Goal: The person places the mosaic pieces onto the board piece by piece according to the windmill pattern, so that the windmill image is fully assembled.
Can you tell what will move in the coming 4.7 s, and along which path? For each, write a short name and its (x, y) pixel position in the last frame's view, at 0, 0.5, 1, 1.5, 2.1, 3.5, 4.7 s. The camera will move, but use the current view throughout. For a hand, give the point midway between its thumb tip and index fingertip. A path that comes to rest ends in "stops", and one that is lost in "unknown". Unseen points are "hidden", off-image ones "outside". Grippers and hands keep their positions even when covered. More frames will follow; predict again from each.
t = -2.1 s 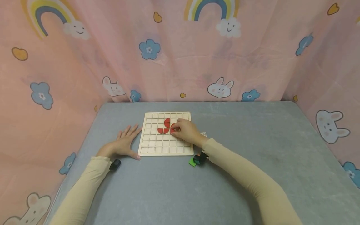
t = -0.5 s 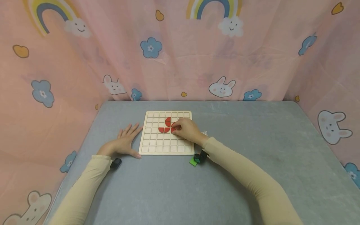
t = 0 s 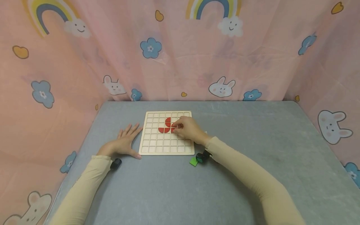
red quarter-circle tile: hidden (216, 158) (216, 158) (216, 158) (217, 158) (215, 157) (204, 147)
right hand: (178, 128) (195, 128) (213, 147) (219, 156) (221, 160) (218, 159) (206, 149)

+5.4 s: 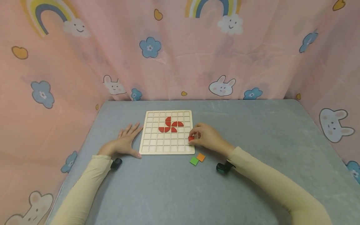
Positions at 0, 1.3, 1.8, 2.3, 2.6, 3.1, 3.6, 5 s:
red quarter-circle tile: (191, 139) (174, 135) stops
right hand: (194, 140) (178, 137) (177, 136) (177, 136) (177, 136) (177, 135) (181, 132) (218, 145)

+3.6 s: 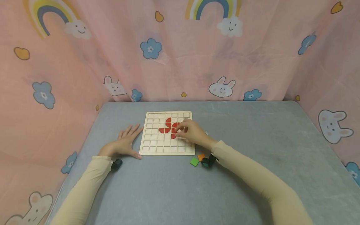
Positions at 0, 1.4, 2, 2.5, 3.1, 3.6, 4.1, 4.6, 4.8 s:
green square tile: hidden (211, 146) (211, 147) (211, 146) (211, 146) (206, 143) (204, 139) (212, 145) (211, 150)
right hand: (181, 133) (218, 146) (218, 147) (218, 147) (217, 147) (213, 144) (212, 141) (219, 146) (218, 150)

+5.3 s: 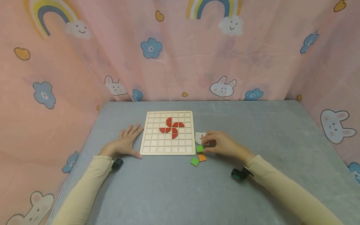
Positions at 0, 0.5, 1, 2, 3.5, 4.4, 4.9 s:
green square tile: (199, 149) (187, 145) (175, 139) (168, 136) stops
right hand: (207, 149) (194, 146) (183, 139) (175, 136) (175, 136) (196, 142) (210, 155)

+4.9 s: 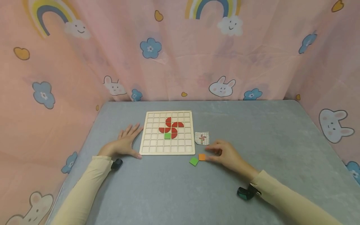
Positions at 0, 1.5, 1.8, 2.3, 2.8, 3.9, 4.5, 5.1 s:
orange square tile: (202, 157) (202, 157) (203, 155) (196, 150) (184, 142) (167, 142) stops
right hand: (209, 154) (209, 157) (209, 156) (203, 150) (192, 143) (175, 142) stops

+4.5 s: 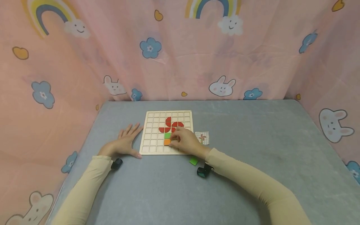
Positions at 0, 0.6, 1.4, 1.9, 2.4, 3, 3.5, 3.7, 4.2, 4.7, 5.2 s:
green square tile: (193, 161) (193, 161) (193, 161) (193, 161) (193, 161) (194, 161) (194, 163) (194, 163) (193, 164) (192, 163) (186, 162)
right hand: (175, 142) (175, 142) (175, 142) (176, 141) (184, 147) (199, 161) (199, 161) (200, 162) (200, 164) (199, 163) (192, 163)

